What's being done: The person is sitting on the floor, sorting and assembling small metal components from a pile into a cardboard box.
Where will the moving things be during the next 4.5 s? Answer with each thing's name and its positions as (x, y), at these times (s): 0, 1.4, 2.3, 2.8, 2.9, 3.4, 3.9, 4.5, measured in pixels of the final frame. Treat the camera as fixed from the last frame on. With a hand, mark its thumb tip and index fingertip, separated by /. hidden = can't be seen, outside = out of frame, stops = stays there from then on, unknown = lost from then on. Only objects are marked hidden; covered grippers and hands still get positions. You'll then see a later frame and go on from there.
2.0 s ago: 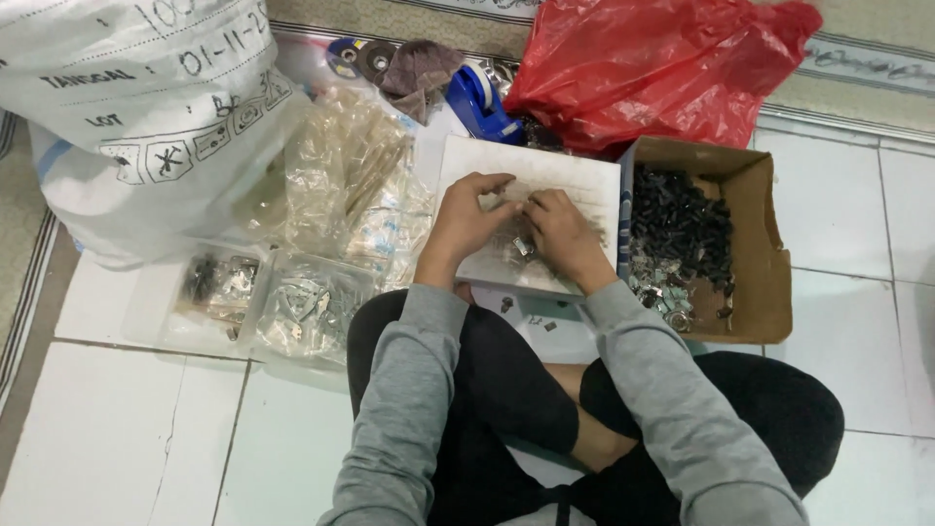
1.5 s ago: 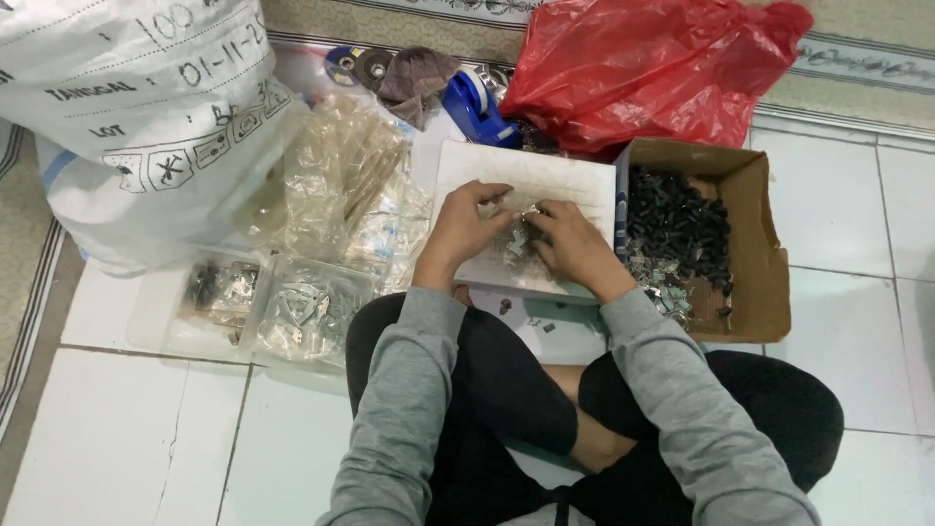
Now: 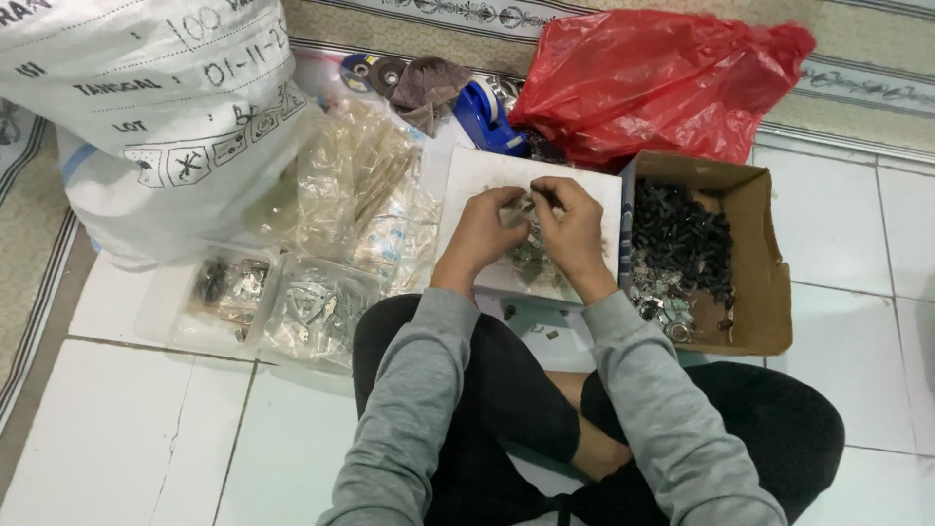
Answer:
right hand: (537, 193)/(533, 183) (542, 239)/(531, 231) (550, 207)/(547, 184) (539, 187)/(535, 172) (556, 215)/(571, 190) (535, 239)/(547, 219) (529, 239)/(541, 206) (541, 233)/(539, 223)

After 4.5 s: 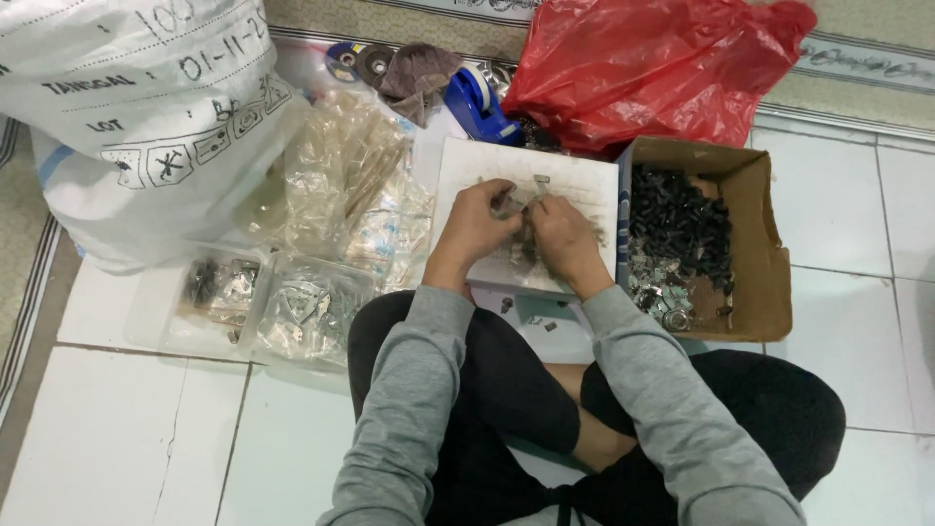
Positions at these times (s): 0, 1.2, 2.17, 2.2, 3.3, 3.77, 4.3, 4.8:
left hand: (528, 213)/(508, 186) (525, 219)/(513, 186) (532, 218)/(522, 186) (532, 217)/(522, 186) (512, 203)/(501, 181) (517, 211)/(505, 183) (528, 217)/(513, 186) (529, 218)/(517, 188)
right hand: (537, 222)/(535, 212) (545, 180)/(537, 178) (529, 190)/(525, 185) (528, 191)/(524, 185) (536, 214)/(524, 208) (541, 206)/(543, 181) (523, 186)/(529, 158) (524, 198)/(520, 171)

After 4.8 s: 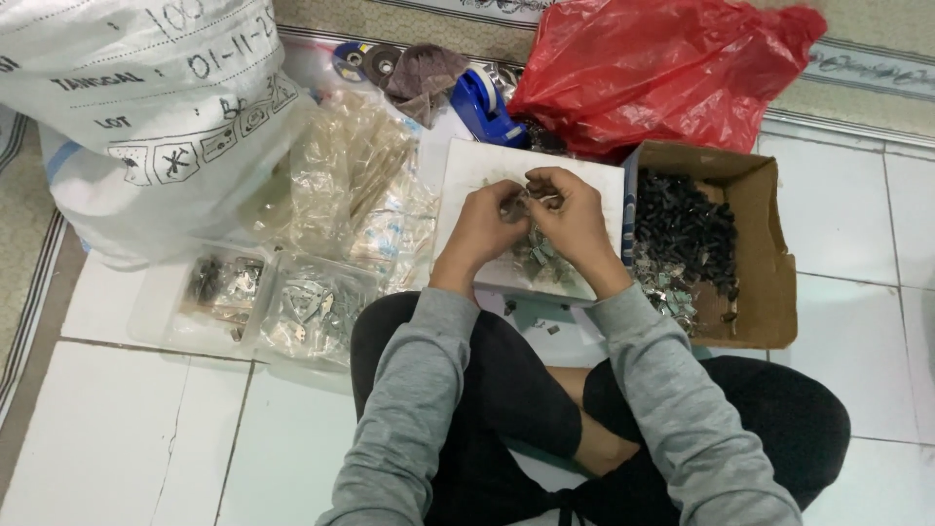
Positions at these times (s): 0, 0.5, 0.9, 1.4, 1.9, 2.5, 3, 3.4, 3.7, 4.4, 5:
left hand: (535, 222)/(523, 191) (533, 221)/(521, 190) (529, 221)/(519, 190) (521, 221)/(510, 192) (525, 219)/(512, 190) (524, 226)/(514, 190) (530, 229)/(520, 195) (526, 226)/(517, 195) (511, 213)/(503, 184) (520, 224)/(511, 198) (520, 223)/(509, 198)
right hand: (530, 202)/(527, 174) (547, 186)/(547, 168) (539, 190)/(538, 179) (535, 255)/(554, 227) (545, 239)/(549, 227) (558, 205)/(561, 196) (535, 197)/(530, 189) (549, 185)/(541, 173) (569, 279)/(588, 251) (529, 251)/(553, 208) (540, 260)/(577, 234)

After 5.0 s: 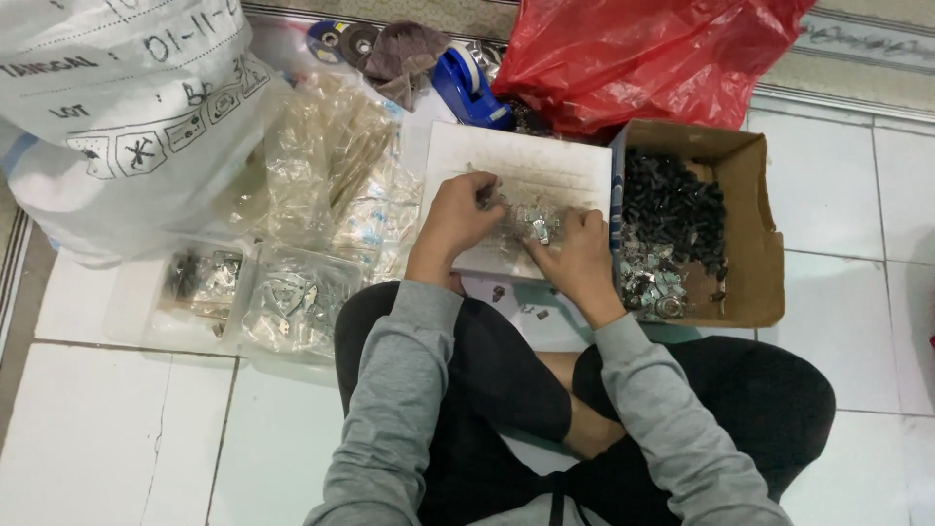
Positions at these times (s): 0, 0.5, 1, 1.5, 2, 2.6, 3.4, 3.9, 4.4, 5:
right hand: (526, 244)/(564, 217) (533, 233)/(541, 221) (544, 211)/(551, 202) (519, 181)/(527, 176) (536, 183)/(537, 175) (541, 199)/(546, 182) (524, 222)/(524, 209) (505, 191)/(508, 175) (549, 250)/(558, 240) (563, 212)/(567, 202)

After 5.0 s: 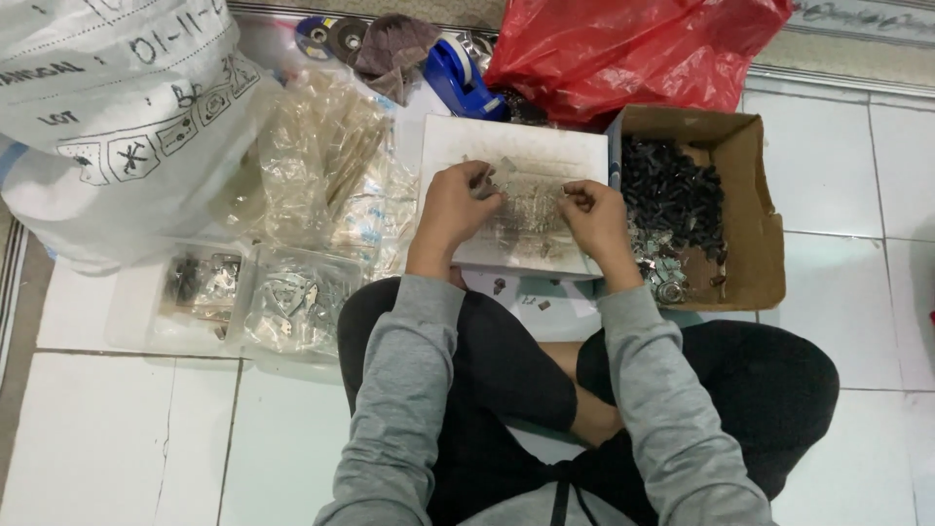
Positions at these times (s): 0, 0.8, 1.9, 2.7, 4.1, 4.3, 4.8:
stack of small metal clips: (482, 184) (474, 182) (458, 180) (478, 178) (480, 183) (484, 185) (496, 189)
left hand: (501, 199)/(487, 170) (493, 195)/(481, 170) (475, 191)/(465, 167) (490, 188)/(478, 162) (495, 196)/(482, 170) (498, 198)/(486, 169) (514, 203)/(504, 173)
right hand: (561, 202)/(565, 192) (515, 198)/(519, 192) (496, 207)/(489, 200) (524, 156)/(525, 146) (528, 222)/(530, 214) (534, 208)/(535, 197) (517, 180)/(508, 175)

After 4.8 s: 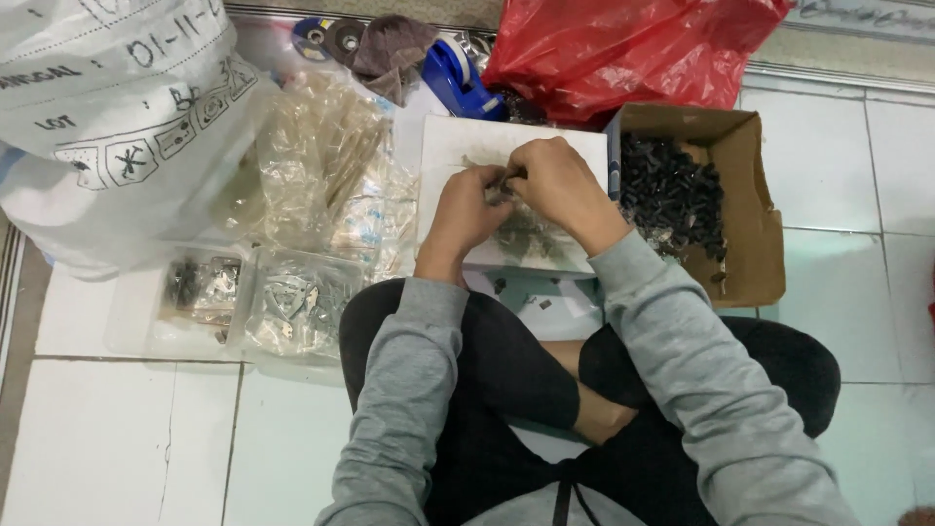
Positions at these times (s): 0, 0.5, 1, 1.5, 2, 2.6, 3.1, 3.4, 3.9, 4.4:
stack of small metal clips: (497, 190) (497, 188) (497, 189) (508, 196) (524, 214) (538, 217) (558, 238) (546, 231) (525, 229) (513, 218)
left hand: (515, 204)/(505, 174) (513, 201)/(500, 172) (515, 200)/(501, 169) (528, 209)/(514, 177) (545, 227)/(532, 199) (563, 227)/(550, 199) (579, 257)/(574, 210) (583, 224)/(576, 217) (533, 224)/(533, 218) (527, 229)/(521, 202)
right hand: (518, 181)/(509, 176) (546, 234)/(550, 214) (546, 226)/(545, 224) (649, 246)/(654, 238) (552, 237)/(550, 228) (638, 246)/(636, 244) (580, 238)/(583, 217) (603, 227)/(594, 216) (577, 239)/(587, 213) (578, 228)/(588, 210)

